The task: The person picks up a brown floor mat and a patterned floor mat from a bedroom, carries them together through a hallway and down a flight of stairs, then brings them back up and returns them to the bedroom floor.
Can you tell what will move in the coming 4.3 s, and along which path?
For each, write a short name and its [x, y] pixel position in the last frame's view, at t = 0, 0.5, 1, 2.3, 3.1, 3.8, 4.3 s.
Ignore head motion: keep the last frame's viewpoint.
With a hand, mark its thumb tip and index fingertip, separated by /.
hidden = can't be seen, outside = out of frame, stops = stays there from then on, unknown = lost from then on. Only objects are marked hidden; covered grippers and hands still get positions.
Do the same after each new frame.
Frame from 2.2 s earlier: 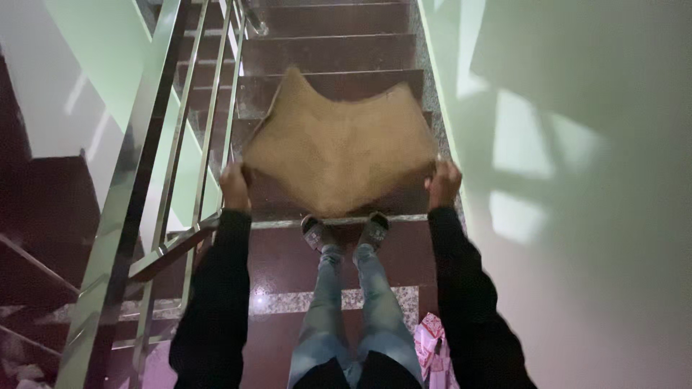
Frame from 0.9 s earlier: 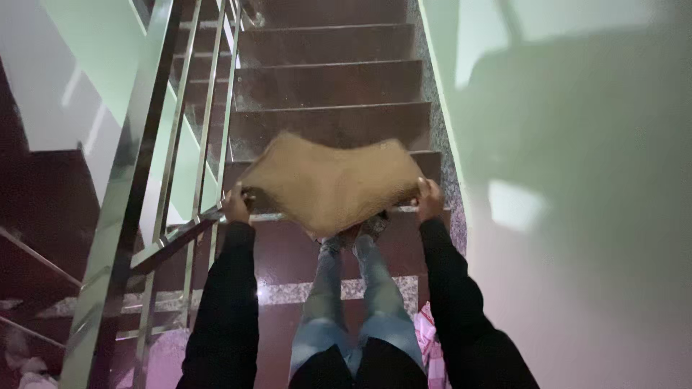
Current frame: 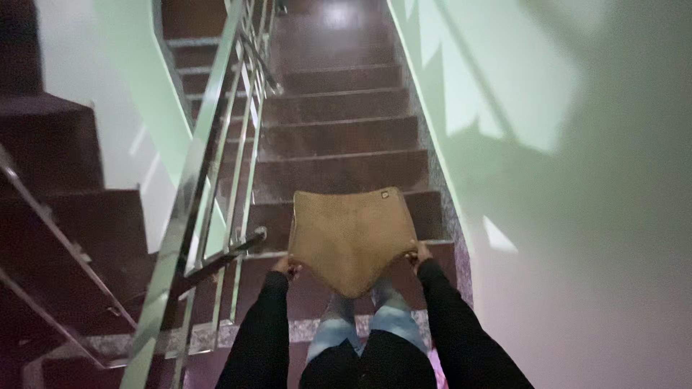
brown floor mat: [351, 237] [347, 259] [347, 253] [348, 285] outside outside outside
left hand: [296, 251]/[302, 256] [288, 268]/[294, 273] [256, 239]/[262, 244] [295, 345]/[302, 346] outside outside outside
right hand: [411, 241]/[407, 247] [413, 242]/[402, 251] [437, 228]/[427, 238] [401, 194]/[407, 202] [319, 310]/[334, 307] outside outside

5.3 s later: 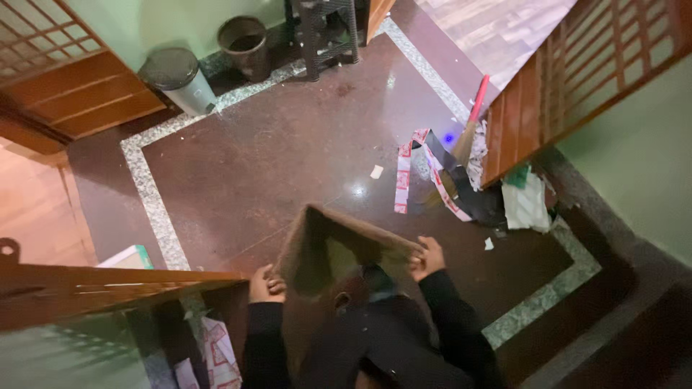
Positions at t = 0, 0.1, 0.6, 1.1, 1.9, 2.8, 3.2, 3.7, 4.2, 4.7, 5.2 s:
brown floor mat: [333, 244] [317, 230] [285, 183] [230, 151] [127, 138] [5, 125] outside outside outside outside outside
left hand: [268, 266]/[264, 274] [257, 259]/[254, 267] [224, 217]/[226, 224] [179, 189]/[183, 194] [97, 198]/[105, 199] outside outside outside outside outside outside
right hand: [422, 235]/[420, 241] [404, 217]/[403, 225] [357, 139]/[366, 149] [288, 100]/[295, 111] [159, 77]/[175, 81] [13, 56]/[19, 59] outside outside outside outside outside

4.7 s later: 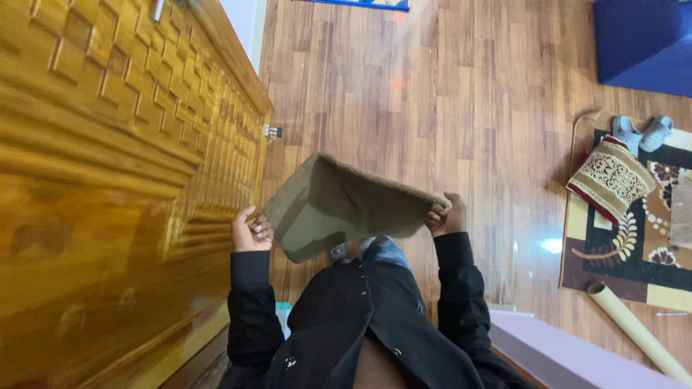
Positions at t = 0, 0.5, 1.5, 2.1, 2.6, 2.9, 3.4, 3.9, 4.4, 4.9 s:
brown floor mat: [342, 205] [341, 104] outside outside outside outside outside outside outside outside
left hand: [250, 206]/[249, 222] [254, 103]/[257, 118] outside outside outside outside outside outside outside outside
right hand: [448, 191]/[445, 204] [444, 93]/[440, 107] outside outside outside outside outside outside outside outside

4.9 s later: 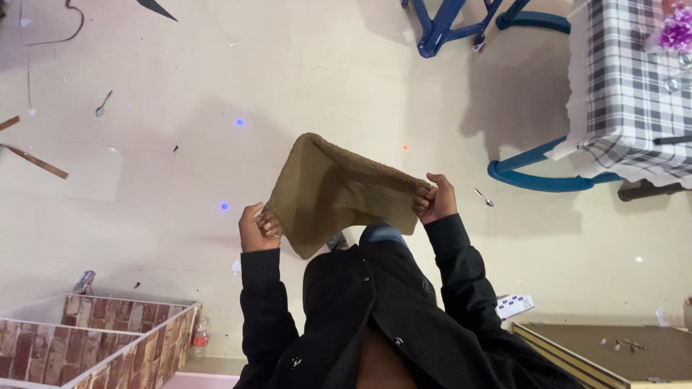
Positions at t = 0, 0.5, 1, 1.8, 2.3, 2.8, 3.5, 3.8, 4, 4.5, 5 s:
brown floor mat: [336, 191] [293, 93] outside outside outside outside outside outside outside outside outside
left hand: [256, 206]/[254, 223] [208, 126]/[211, 140] outside/[151, 5] outside outside outside outside outside outside outside outside
right hand: [430, 177]/[431, 189] [389, 67]/[393, 81] outside outside outside outside outside outside outside outside outside

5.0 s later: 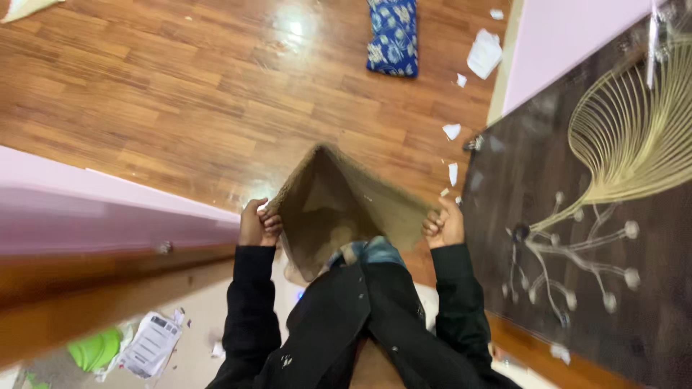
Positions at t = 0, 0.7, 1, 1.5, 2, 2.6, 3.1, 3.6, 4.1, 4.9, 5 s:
brown floor mat: [338, 207] [296, 125] [277, 110] [255, 60] [228, 6] outside outside outside outside outside outside
left hand: [262, 201]/[257, 217] [192, 66]/[193, 79] [172, 55]/[176, 67] outside outside outside outside outside outside outside outside
right hand: [444, 200]/[450, 221] [376, 15]/[384, 28] outside outside outside outside outside outside outside outside outside

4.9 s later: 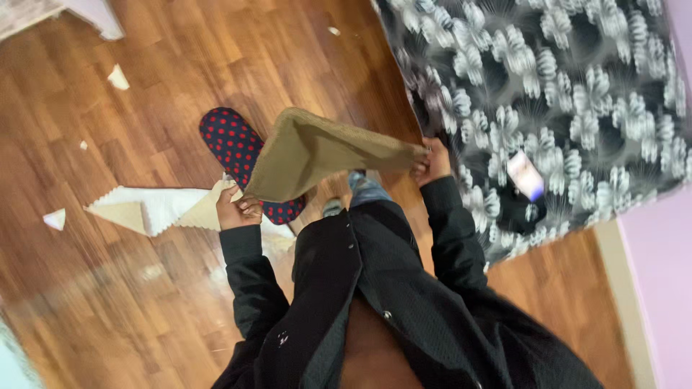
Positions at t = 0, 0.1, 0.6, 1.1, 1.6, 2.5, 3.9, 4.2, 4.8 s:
brown floor mat: [321, 155] [323, 148] [304, 131] [298, 79] [300, 80] [300, 80] [303, 82] [302, 85] [301, 74]
left hand: [235, 191]/[237, 200] [234, 179]/[239, 190] [195, 157]/[202, 172] [138, 62]/[140, 67] [256, 130]/[263, 136] [299, 127]/[299, 132] [277, 142]/[281, 144] [275, 144]/[279, 148] [287, 139]/[297, 146]
right hand: [427, 143]/[431, 158] [422, 121]/[426, 134] [422, 31]/[427, 45] outside [344, 69]/[351, 80] [332, 104]/[337, 108] [363, 97]/[362, 101] [360, 101]/[359, 104] [349, 73]/[350, 76]

